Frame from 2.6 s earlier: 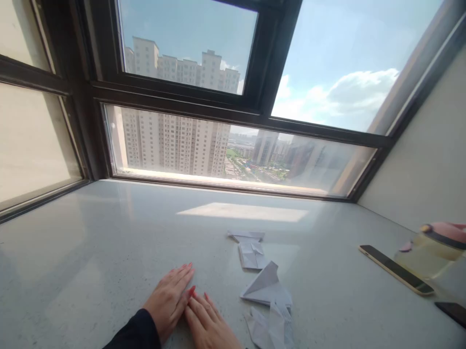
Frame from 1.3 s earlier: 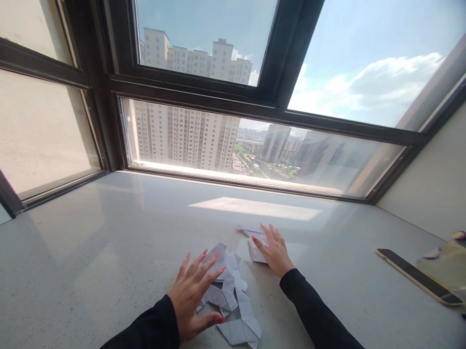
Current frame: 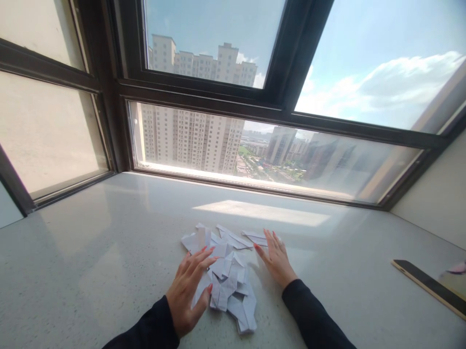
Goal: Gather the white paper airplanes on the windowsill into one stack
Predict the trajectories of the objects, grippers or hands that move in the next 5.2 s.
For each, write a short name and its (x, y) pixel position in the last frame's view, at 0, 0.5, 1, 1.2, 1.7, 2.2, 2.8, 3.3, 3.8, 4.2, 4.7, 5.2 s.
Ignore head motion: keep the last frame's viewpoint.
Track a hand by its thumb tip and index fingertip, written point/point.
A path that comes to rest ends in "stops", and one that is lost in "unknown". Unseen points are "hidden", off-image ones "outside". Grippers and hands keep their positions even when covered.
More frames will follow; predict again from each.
pile of folded white papers: (226, 275) (224, 276) (215, 275) (218, 272) (220, 274) (224, 290) (219, 279) (219, 281) (225, 284) (225, 280) (223, 282) (217, 283)
left hand: (205, 286)/(218, 261) (213, 294)/(217, 263) (210, 293)/(209, 257) (209, 281)/(212, 255) (202, 271)/(204, 248) (224, 309)/(222, 266) (208, 289)/(219, 267) (202, 280)/(211, 252) (209, 288)/(217, 256) (199, 270)/(198, 247) (207, 283)/(212, 253) (200, 268)/(199, 243)
right hand: (257, 247)/(262, 232) (241, 261)/(242, 242) (226, 313)/(219, 272) (235, 278)/(230, 262) (236, 271)/(238, 248) (226, 247)/(225, 233) (243, 241)/(230, 243) (230, 327)/(227, 260) (246, 274)/(233, 261) (253, 286)/(256, 243) (246, 271)/(237, 255) (234, 279)/(232, 259)

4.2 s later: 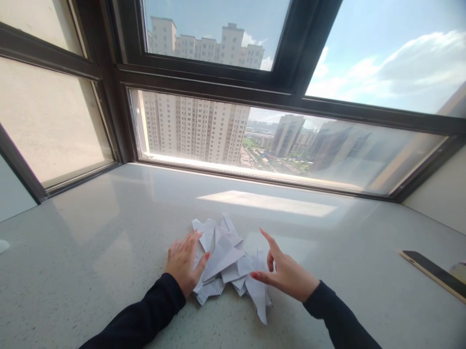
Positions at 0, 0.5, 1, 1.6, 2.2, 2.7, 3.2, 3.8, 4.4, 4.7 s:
pile of folded white papers: (229, 266) (227, 267) (222, 268) (224, 269) (216, 279) stops
white paper airplane: (221, 256) (219, 251) (216, 251) (214, 251) (216, 240) (219, 246) (198, 233) (198, 226) (205, 232) (209, 239)
white paper airplane: hidden hidden hidden hidden hidden hidden (227, 244) (226, 256) (229, 251) (219, 253)
left hand: (203, 256)/(202, 235) (212, 268)/(216, 241) (204, 255)/(204, 231) (215, 264)/(208, 248) (207, 256)/(213, 241) (219, 265)/(219, 257) (204, 243)/(204, 248) (196, 240)/(200, 245) (201, 243)/(207, 257) unknown
right hand: (256, 272)/(260, 232) (250, 258)/(241, 243) (238, 265)/(236, 246) (247, 256)/(241, 245) (237, 263)/(232, 241) (227, 268)/(215, 260) (239, 244)/(246, 230) (247, 252)/(252, 238) (235, 256)/(231, 254) (233, 264)/(230, 267)

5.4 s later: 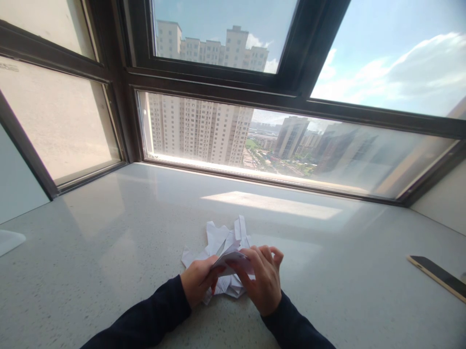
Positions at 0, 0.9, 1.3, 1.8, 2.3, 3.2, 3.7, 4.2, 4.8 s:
pile of folded white papers: (222, 267) (222, 267) (222, 267) (222, 267) (222, 267) (222, 267) (222, 267) (222, 267) (229, 273)
white paper airplane: (224, 254) (200, 226) (200, 224) (214, 236) (217, 238) (189, 222) (196, 222) (204, 227) (197, 226)
white paper airplane: hidden (218, 239) (244, 228) (226, 246) (225, 249) hidden hidden hidden hidden
left hand: (225, 266)/(226, 275) (199, 233)/(202, 242) (195, 229)/(206, 237) (211, 244)/(219, 260) (211, 248)/(217, 274) (192, 230)/(200, 235) (194, 229)/(199, 238) (203, 237)/(205, 246) (197, 231)/(190, 219)
right hand: (236, 262)/(238, 256) (224, 228)/(230, 228) (258, 232)/(262, 233) (242, 246)/(248, 247) (237, 250)/(246, 253) (257, 233)/(255, 235) (249, 239)/(246, 245) (249, 239)/(245, 247) (245, 242)/(243, 237)

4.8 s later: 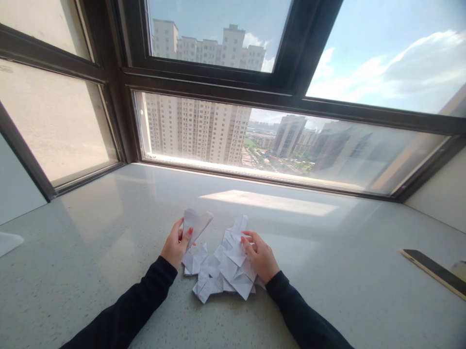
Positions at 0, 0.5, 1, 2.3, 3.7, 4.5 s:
pile of folded white papers: (225, 268) (221, 278) (212, 268) (205, 262) (174, 255) (155, 234)
white paper airplane: (195, 225) (213, 238) (207, 250) hidden hidden hidden
left hand: (195, 229)/(188, 218) (209, 249)/(201, 223) (198, 245)/(204, 230) (201, 240)/(200, 224) (201, 249)/(204, 230) (195, 243)/(200, 235)
right hand: (242, 240)/(241, 234) (238, 243)/(242, 226) (223, 320)/(215, 251) (238, 233)/(240, 221) (229, 257)/(225, 244) (230, 256)/(233, 235)

